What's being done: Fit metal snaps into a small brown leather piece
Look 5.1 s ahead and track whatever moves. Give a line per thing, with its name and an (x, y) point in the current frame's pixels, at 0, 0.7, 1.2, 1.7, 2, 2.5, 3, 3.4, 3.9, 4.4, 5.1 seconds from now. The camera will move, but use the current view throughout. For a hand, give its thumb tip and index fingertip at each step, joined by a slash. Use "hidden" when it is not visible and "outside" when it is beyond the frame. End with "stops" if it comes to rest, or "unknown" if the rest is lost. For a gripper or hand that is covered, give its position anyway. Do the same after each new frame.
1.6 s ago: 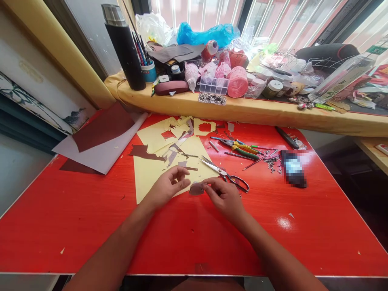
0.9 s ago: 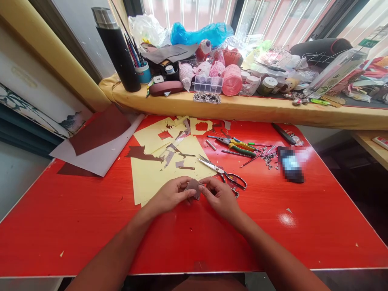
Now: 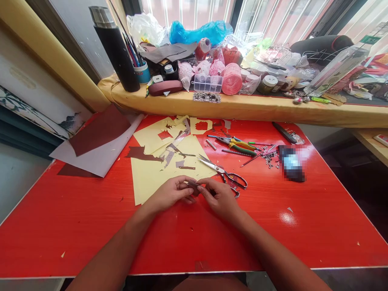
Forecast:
small rounded brown leather piece: (193, 187) (193, 187) (194, 187) (195, 187) (195, 185) (195, 186) (197, 194) (193, 190) (193, 189) (193, 187) (192, 186)
narrow brown leather strip: (189, 168) (189, 168) (189, 168) (189, 168) (189, 168) (189, 168) (189, 168) (184, 167) (182, 169) (186, 171) (195, 175)
left hand: (198, 190)/(197, 185) (197, 189)/(198, 185) (197, 190)/(197, 186) (198, 188)/(197, 183) (195, 186)/(197, 180) (197, 189)/(197, 184) (194, 198)/(200, 194) (192, 193)/(196, 187) (191, 192)/(197, 189) (191, 190)/(196, 188) (190, 188)/(195, 185)
right hand: (200, 187)/(195, 184) (199, 190)/(195, 186) (198, 191)/(194, 186) (198, 191)/(194, 187) (202, 186)/(199, 181) (199, 188)/(196, 184) (196, 174)/(194, 173) (187, 168)/(185, 165) (187, 170)/(187, 172) (191, 173)/(191, 175) (196, 177)/(201, 180)

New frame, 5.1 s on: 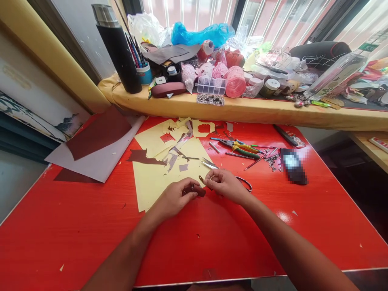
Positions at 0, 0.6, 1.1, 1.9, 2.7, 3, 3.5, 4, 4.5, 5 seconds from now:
narrow brown leather strip: (202, 179) (201, 189) (198, 189) (201, 190) hidden hidden hidden hidden hidden hidden
left hand: (196, 193)/(201, 190) (198, 195)/(204, 189) (196, 193)/(204, 189) (200, 196)/(201, 187) (203, 195)/(196, 185) (201, 194)/(194, 187) (201, 194)/(198, 189) stops
right hand: (202, 182)/(207, 184) (201, 192)/(206, 195) (201, 193)/(205, 195) (201, 194)/(207, 194) (203, 192)/(208, 194) (203, 193)/(208, 193) (203, 193)/(208, 192) (203, 193)/(208, 192) (204, 190)/(206, 190) (206, 190)/(204, 190)

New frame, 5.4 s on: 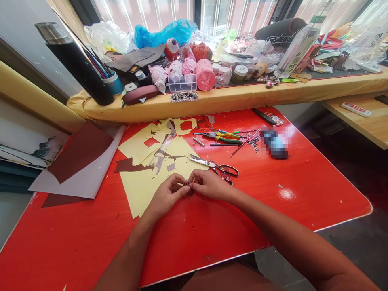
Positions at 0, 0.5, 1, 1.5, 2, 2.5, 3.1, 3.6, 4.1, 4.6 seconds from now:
small rounded brown leather piece: (189, 189) (188, 188) (188, 190) (188, 190) (189, 190) (190, 189) (184, 178) stops
left hand: (189, 186)/(185, 185) (186, 182)/(185, 185) (187, 182)/(184, 185) (188, 183)/(184, 182) (188, 184)/(185, 183) (188, 183)/(185, 183) (179, 178)/(174, 177) (179, 179)/(175, 177) (180, 177)/(175, 177) (180, 179)/(178, 178)
right hand: (192, 185)/(190, 185) (189, 182)/(190, 183) (189, 184)/(188, 184) (190, 184)/(189, 186) (190, 185)/(189, 185) (189, 183)/(189, 185) (191, 182)/(191, 189) (187, 184)/(190, 189) (187, 185)/(186, 188) (196, 177)/(197, 183)

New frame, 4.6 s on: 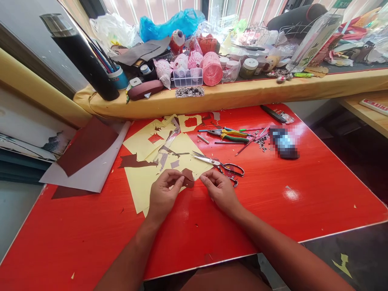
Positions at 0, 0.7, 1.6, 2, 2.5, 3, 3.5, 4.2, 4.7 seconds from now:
black pen: (229, 143) (229, 143) (229, 143) (229, 143) (229, 143) (229, 143) (229, 143) (220, 136) (214, 147)
left hand: (184, 177)/(181, 176) (188, 182)/(187, 180) (191, 181)/(187, 180) (193, 182)/(189, 179) (192, 180)/(188, 181) (189, 179)/(186, 179) stops
right hand: (200, 176)/(201, 181) (193, 180)/(193, 182) (193, 180)/(196, 183) (194, 180)/(196, 183) (193, 181)/(195, 183) (198, 177)/(197, 179) (228, 148)/(227, 143) (229, 142)/(229, 142) (220, 150)/(221, 149)

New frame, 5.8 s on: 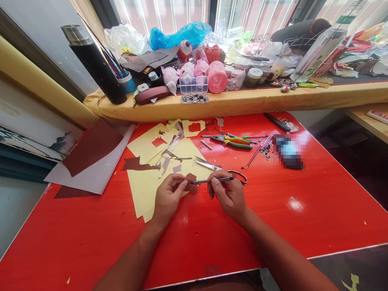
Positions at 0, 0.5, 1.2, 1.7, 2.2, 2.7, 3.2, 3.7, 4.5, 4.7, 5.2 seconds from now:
narrow brown leather strip: hidden hidden hidden hidden hidden (194, 183) (194, 183) (201, 172) (211, 158) stops
black pen: (213, 180) (213, 180) (213, 183) (209, 187) (210, 185) (221, 152) (219, 149) (223, 152) stops
right hand: (213, 178)/(208, 184) (213, 179)/(209, 188) (210, 182)/(207, 189) (206, 190)/(202, 193) (207, 185)/(202, 189) (222, 154)/(220, 159) (221, 158)/(221, 155) (195, 186)/(194, 185) (212, 159)/(211, 159) (198, 177)/(198, 174) (193, 181)/(192, 181)

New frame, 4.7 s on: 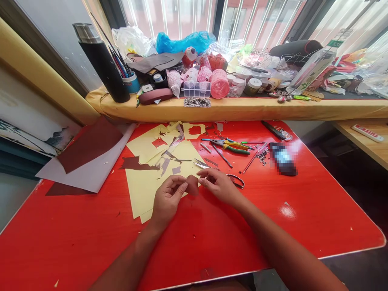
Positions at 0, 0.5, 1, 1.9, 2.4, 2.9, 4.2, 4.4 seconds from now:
small rounded brown leather piece: (192, 186) (193, 189) (192, 184) (201, 187) (197, 189) (200, 182) stops
round silver metal snap: hidden hidden hidden (192, 190) (176, 179) stops
irregular gray-backed leather scrap: (165, 165) (165, 165) (165, 165) (165, 165) (165, 165) (164, 159) (160, 161) (156, 165)
left hand: (187, 182)/(185, 181) (190, 184)/(188, 181) (190, 187)/(186, 177) (192, 190)/(197, 188) (178, 178)/(183, 173) (169, 163)/(169, 160) (162, 148)/(158, 153) (160, 152)/(155, 155)
right hand: (198, 179)/(197, 176) (193, 183)/(192, 183) (194, 185)/(191, 180) (205, 184)/(200, 181) (201, 186)/(197, 184) (200, 177)/(197, 170) (215, 178)/(210, 179) (219, 170)/(215, 172)

